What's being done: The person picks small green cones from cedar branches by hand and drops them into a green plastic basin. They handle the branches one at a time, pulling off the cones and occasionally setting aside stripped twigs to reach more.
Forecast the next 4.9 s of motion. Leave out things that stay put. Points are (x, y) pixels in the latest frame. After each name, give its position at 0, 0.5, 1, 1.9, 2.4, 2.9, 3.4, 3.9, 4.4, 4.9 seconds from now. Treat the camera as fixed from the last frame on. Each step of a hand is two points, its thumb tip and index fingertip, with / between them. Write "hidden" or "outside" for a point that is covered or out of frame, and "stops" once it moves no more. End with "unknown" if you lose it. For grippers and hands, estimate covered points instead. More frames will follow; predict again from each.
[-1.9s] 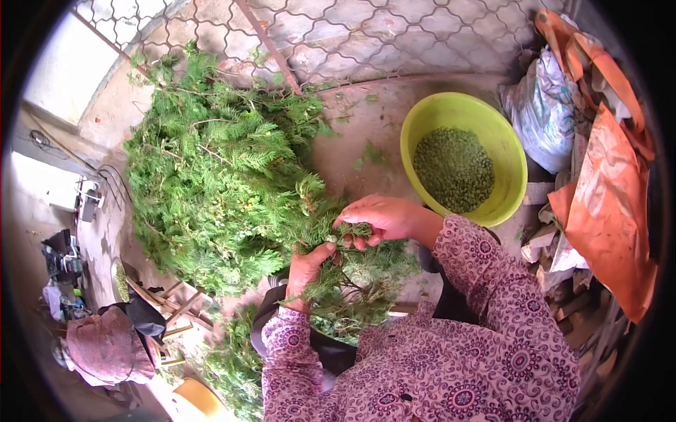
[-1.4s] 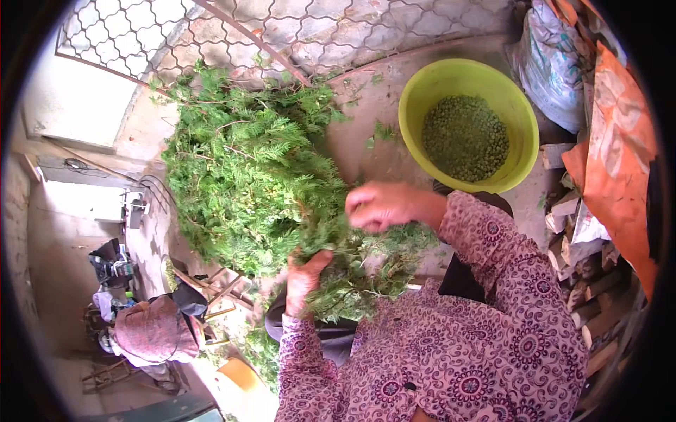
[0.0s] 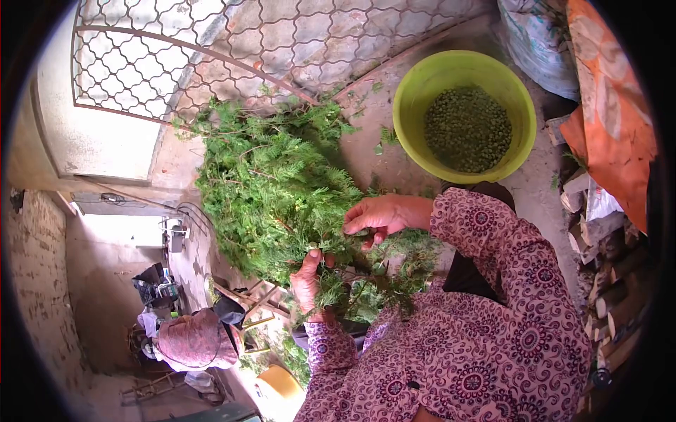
leafy cedar branch: (340, 269) (345, 268) (344, 273) (355, 268) (343, 273) (361, 266) (364, 264) (365, 265) (364, 262) (365, 245)
left hand: (315, 249)/(320, 253) (329, 250)/(330, 251) (321, 253)/(319, 255) (347, 259)/(338, 247) (339, 281)/(335, 268) (361, 259)/(352, 249) (373, 252)/(365, 242) (369, 255)/(364, 248) (376, 252)/(368, 244) (349, 256)/(346, 237)
right hand: (345, 231)/(347, 230) (346, 222)/(348, 219) (409, 109)/(412, 98) (347, 190)/(352, 195) (352, 226)/(351, 225) (365, 212)/(369, 209) (355, 243)/(346, 238) (369, 211)/(366, 208) (362, 222)/(363, 218) (352, 219)/(354, 217)

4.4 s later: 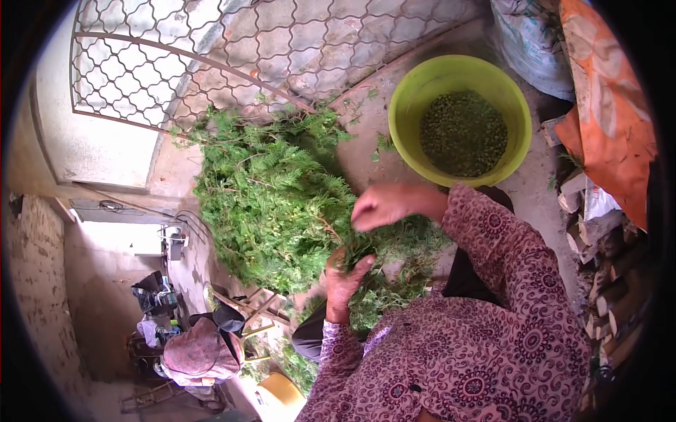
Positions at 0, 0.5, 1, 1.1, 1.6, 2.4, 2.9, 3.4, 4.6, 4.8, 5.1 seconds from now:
leafy cedar branch: (361, 269) (362, 252) (357, 252) (357, 258) (358, 250) (363, 253) (365, 256) (362, 259) (358, 254) (346, 257) (354, 258)
left hand: (373, 259)/(365, 250) (346, 263)/(343, 244) (338, 238)/(336, 233) (335, 236)/(334, 236) (334, 240)/(335, 241) (338, 237)/(340, 241) (346, 239)/(344, 239) (341, 243)/(339, 237) (332, 236)/(334, 235) (316, 238)/(318, 238) (324, 242)/(329, 241)
right hand: (358, 229)/(360, 225) (349, 227)/(351, 224) (346, 240)/(351, 231) (346, 246)/(349, 237) (349, 230)/(347, 213) (346, 232)/(344, 220) (347, 233)/(351, 224) (352, 245)/(363, 249) (356, 264)/(368, 264) (356, 261)/(359, 267) (344, 228)/(348, 240)

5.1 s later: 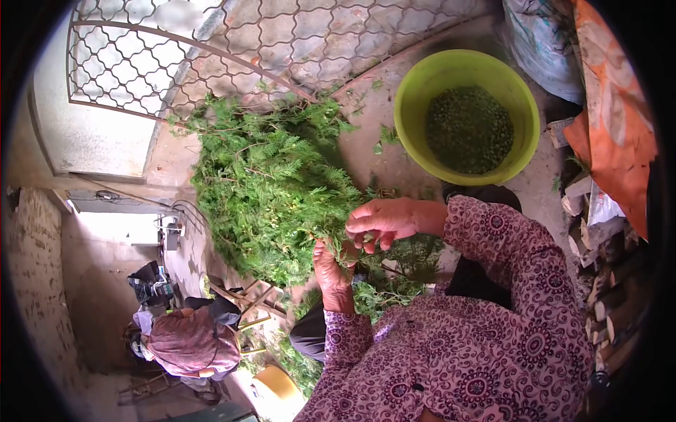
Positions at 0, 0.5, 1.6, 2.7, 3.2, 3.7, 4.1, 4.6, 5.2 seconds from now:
leafy cedar branch: (359, 256) (362, 262) (365, 257) (367, 255) (367, 259) (371, 260) (372, 261) (371, 257) (370, 255)
left hand: (327, 238)/(332, 237) (339, 247)/(337, 247) (343, 249)/(346, 245) (343, 245)/(347, 244) (334, 249)/(336, 249) (336, 249)/(345, 242) (332, 260)/(343, 260) (342, 259)/(344, 251) (338, 270)/(337, 257)
right hand: (349, 225)/(353, 237) (350, 245)/(361, 252) (352, 235)/(350, 235) (359, 237)/(355, 230) (350, 234)/(348, 234) (352, 238)/(347, 236) (350, 215)/(349, 225) (349, 230)/(337, 223) (377, 139)/(370, 131)

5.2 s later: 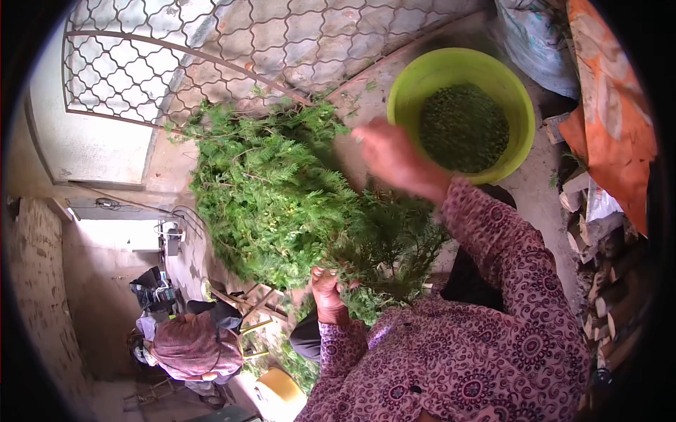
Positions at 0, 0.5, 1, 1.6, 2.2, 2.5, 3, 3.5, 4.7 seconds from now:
leafy cedar branch: (364, 258) (370, 256) (369, 263) (367, 259) (363, 261) (362, 258) (320, 261) (304, 269) hidden
left hand: (333, 273)/(331, 261) (331, 265)/(342, 262) (342, 256)/(338, 247) (346, 247)/(347, 245) (344, 240)/(348, 246) (340, 246)/(343, 246) (242, 266)/(267, 285) (231, 285)/(244, 279) (279, 272)/(269, 267)
right hand: (367, 143)/(359, 135) (354, 207)/(342, 196) (350, 245)/(340, 242) (356, 222)/(359, 218) (341, 238)/(341, 220) (343, 219)/(350, 225) (385, 133)/(385, 127) (385, 146)/(385, 141) (409, 239)/(410, 237)

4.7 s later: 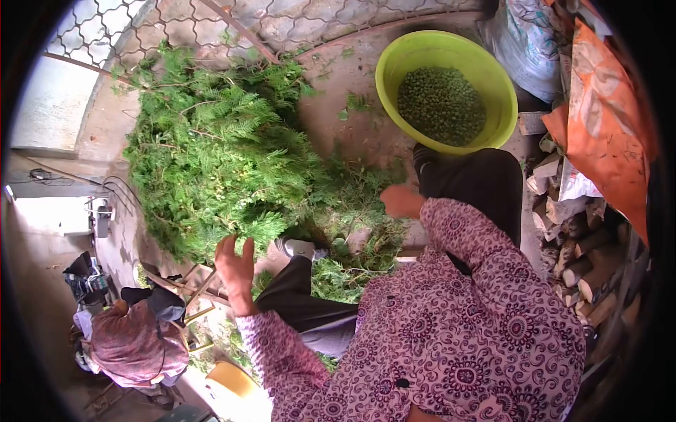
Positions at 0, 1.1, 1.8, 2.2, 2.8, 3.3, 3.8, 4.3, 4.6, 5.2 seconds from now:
cedar branch with pale broken stem: (354, 200) (332, 194) (297, 202) (292, 183) (272, 179) (275, 168) (260, 156) (253, 168) (250, 169) (244, 170)
small cedar sprig: hidden hidden (253, 138) (241, 136) (351, 60) (317, 168) hidden hidden hidden hidden
left hand: (248, 241)/(234, 235) (253, 202)/(241, 195) (287, 196)/(276, 168) (288, 162)/(276, 162) (274, 174)/(267, 174) (300, 162)/(266, 132) (284, 175)/(274, 157) (258, 167)/(263, 160) (260, 164)/(267, 156) (236, 162)/(244, 157)
right hand: (391, 206)/(392, 205) (339, 188)/(345, 179) (284, 153)/(280, 140) (273, 136)/(269, 124) (364, 41)/(365, 34) (284, 141)/(276, 134) (305, 92)/(299, 90) (291, 156)/(291, 152) (295, 171)/(293, 161) (280, 186)/(276, 185)

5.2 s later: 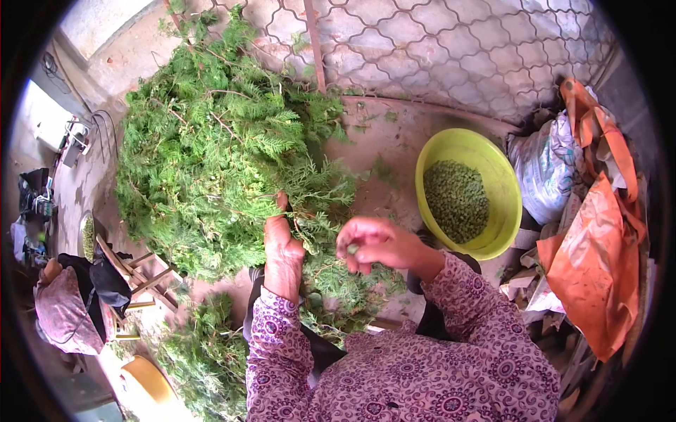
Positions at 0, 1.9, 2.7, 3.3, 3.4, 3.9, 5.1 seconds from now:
cedar branch with pale broken stem: (290, 206) (307, 206) (346, 198) (353, 219) (346, 219) (314, 226) (323, 216)
left hand: (284, 192)/(291, 188) (319, 210)/(313, 199) (342, 217)/(333, 198) (363, 233)/(358, 212) (363, 227)/(358, 215) (313, 204)/(324, 209) (320, 201)/(340, 206)
right hand: (356, 255)/(347, 250) (344, 246)/(336, 241) (362, 204)/(357, 210) (354, 234)/(358, 228) (354, 243)/(354, 231) (369, 220)/(367, 219) (370, 212)/(368, 206)

